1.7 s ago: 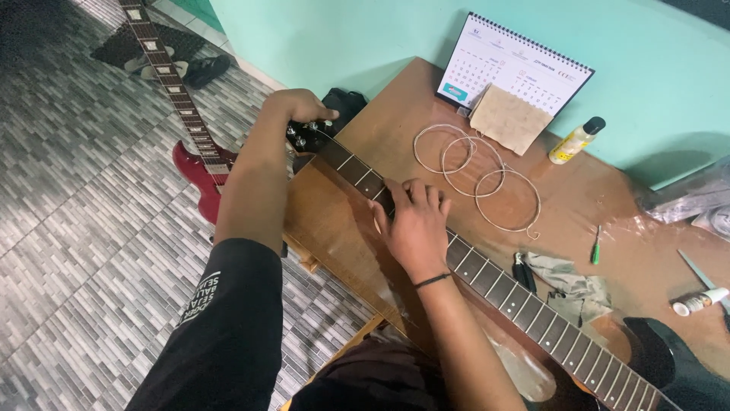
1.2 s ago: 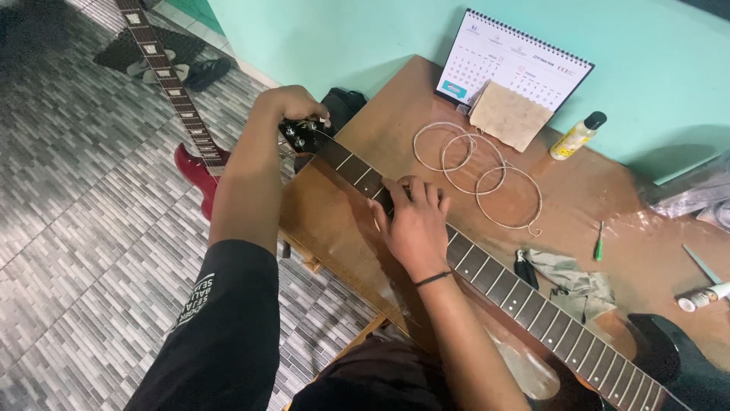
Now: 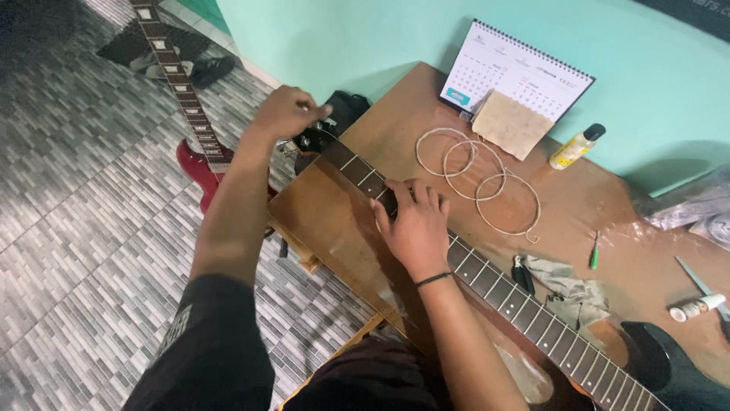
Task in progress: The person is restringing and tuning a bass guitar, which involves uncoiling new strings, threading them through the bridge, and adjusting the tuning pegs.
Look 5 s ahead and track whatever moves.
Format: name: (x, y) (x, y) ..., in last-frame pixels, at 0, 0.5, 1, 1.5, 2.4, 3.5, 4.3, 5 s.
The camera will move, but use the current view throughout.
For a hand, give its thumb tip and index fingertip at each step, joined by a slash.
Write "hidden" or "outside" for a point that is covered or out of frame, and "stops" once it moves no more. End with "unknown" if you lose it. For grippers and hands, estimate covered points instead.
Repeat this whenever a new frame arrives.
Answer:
silver guitar string with curled end: (470, 249) (466, 242) (467, 241) (386, 172) (588, 299) outside outside outside
left hand: (334, 110)/(321, 119) (326, 113)/(310, 127) (315, 97)/(309, 114) (326, 90)/(325, 100) (498, 302)/(498, 265) outside outside (626, 405)/(638, 370)
right hand: (375, 205)/(390, 184) (375, 202)/(388, 181) (377, 201)/(390, 181) (377, 204)/(396, 181) (611, 315)/(589, 304) outside outside outside/(517, 401)

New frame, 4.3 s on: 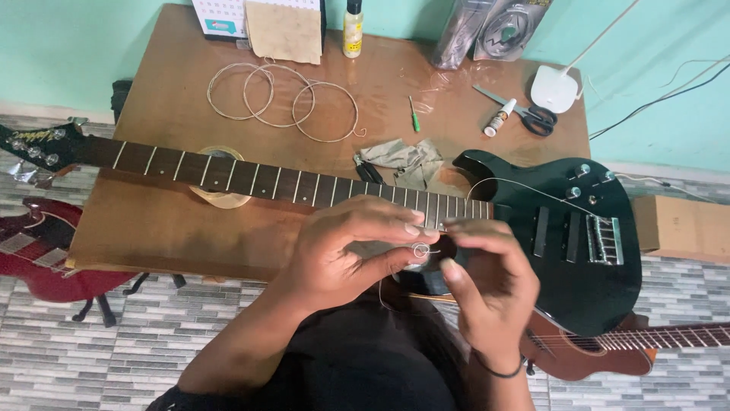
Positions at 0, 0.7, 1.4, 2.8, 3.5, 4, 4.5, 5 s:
silver guitar string with curled end: (439, 247) (449, 266) (477, 247) (436, 307) (440, 302) (428, 300) (383, 292) (326, 286)
left hand: (422, 258)/(411, 234) (415, 235)/(404, 202) (441, 190)/(436, 155) (437, 249)/(429, 221) (451, 234)/(452, 208) (455, 236)/(461, 220) (178, 153)/(189, 143) (41, 237)/(25, 227)
right hand: (445, 266)/(454, 249) (435, 280)/(422, 273) (397, 350)/(397, 337) (465, 250)/(465, 235) (461, 233)/(461, 236) (464, 234)/(462, 237) (509, 234)/(519, 224) (435, 230)/(432, 224)

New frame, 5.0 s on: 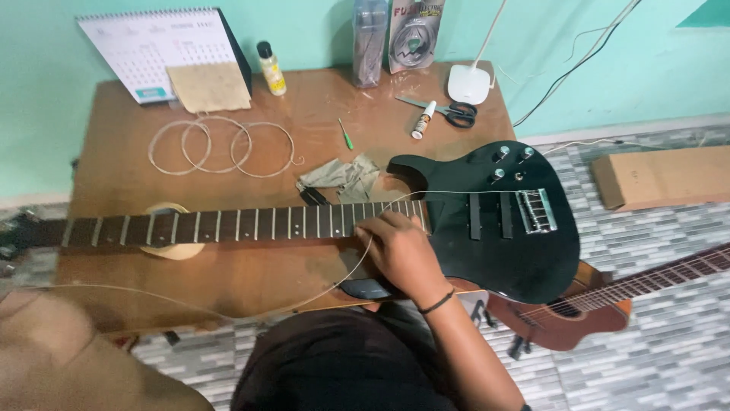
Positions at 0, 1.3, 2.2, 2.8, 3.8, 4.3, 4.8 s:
silver guitar string with curled end: (291, 307) (376, 194) (378, 200) (383, 189) (518, 180) (462, 267) (475, 258)
left hand: (10, 323)/outside (450, 187)/(448, 180) (520, 190)/(515, 193) (536, 189)/(519, 198) (524, 194)/(514, 206) (532, 193)/(522, 204) (521, 196)/(517, 205)
right hand: (362, 233)/(360, 227) (567, 199)/(563, 191) (559, 206)/(559, 188) (557, 206)/(559, 189) (575, 199)/(578, 194) (555, 204)/(555, 205) (555, 203)/(551, 201)

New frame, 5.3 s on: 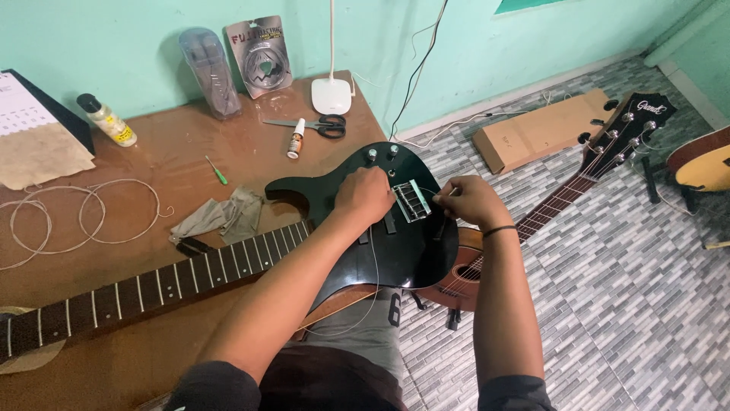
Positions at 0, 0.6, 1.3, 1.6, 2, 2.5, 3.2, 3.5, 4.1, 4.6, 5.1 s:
silver guitar string with curled end: (376, 263) (377, 244) (408, 240) (389, 237) (393, 240) (418, 251) (384, 230) (386, 231) stops
left hand: (388, 194)/(384, 205) (396, 205)/(391, 212) (403, 198)/(399, 195) (404, 193)/(404, 196) (399, 196)/(400, 195) (398, 195)/(400, 197) (394, 198)/(393, 200) (394, 199)/(393, 204) (396, 197)/(391, 208) (395, 200)/(390, 211) (398, 196)/(392, 205)
right hand: (441, 200)/(440, 201) (428, 190)/(428, 195) (440, 200)/(439, 215) (435, 188)/(434, 193) (432, 196)/(429, 195) (431, 195)/(429, 195) (436, 202)/(428, 193) (436, 201)/(431, 190) (433, 199)/(430, 198) (434, 199)/(428, 194) (429, 199)/(431, 191)

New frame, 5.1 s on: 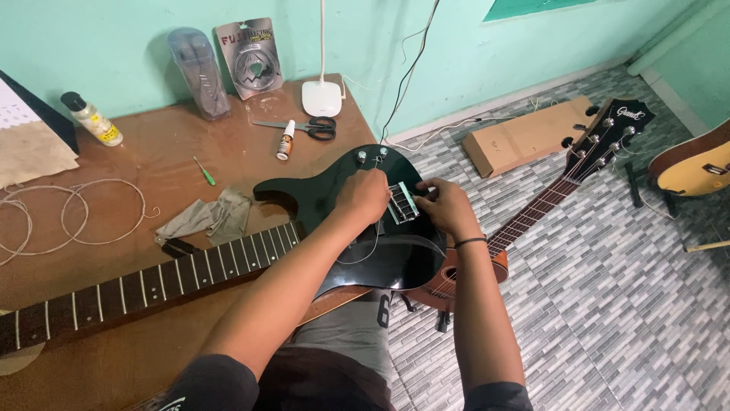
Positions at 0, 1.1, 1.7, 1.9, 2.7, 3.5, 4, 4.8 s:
silver guitar string with curled end: (378, 234) (377, 238) (385, 237) (377, 228) (364, 217) (369, 220) (370, 221) (376, 191)
left hand: (386, 197)/(380, 206) (380, 257)/(383, 230) (380, 230)/(376, 229) (374, 218)/(383, 214) (319, 177)/(330, 186) (301, 189)/(300, 185) (324, 191)/(316, 182) (331, 182)/(334, 172)
right hand: (416, 200)/(418, 192) (420, 189)/(417, 183) (416, 195)/(413, 190) (430, 208)/(429, 204) (438, 200)/(433, 209) (423, 192)/(422, 191) (414, 189)/(413, 187) (421, 194)/(419, 197)

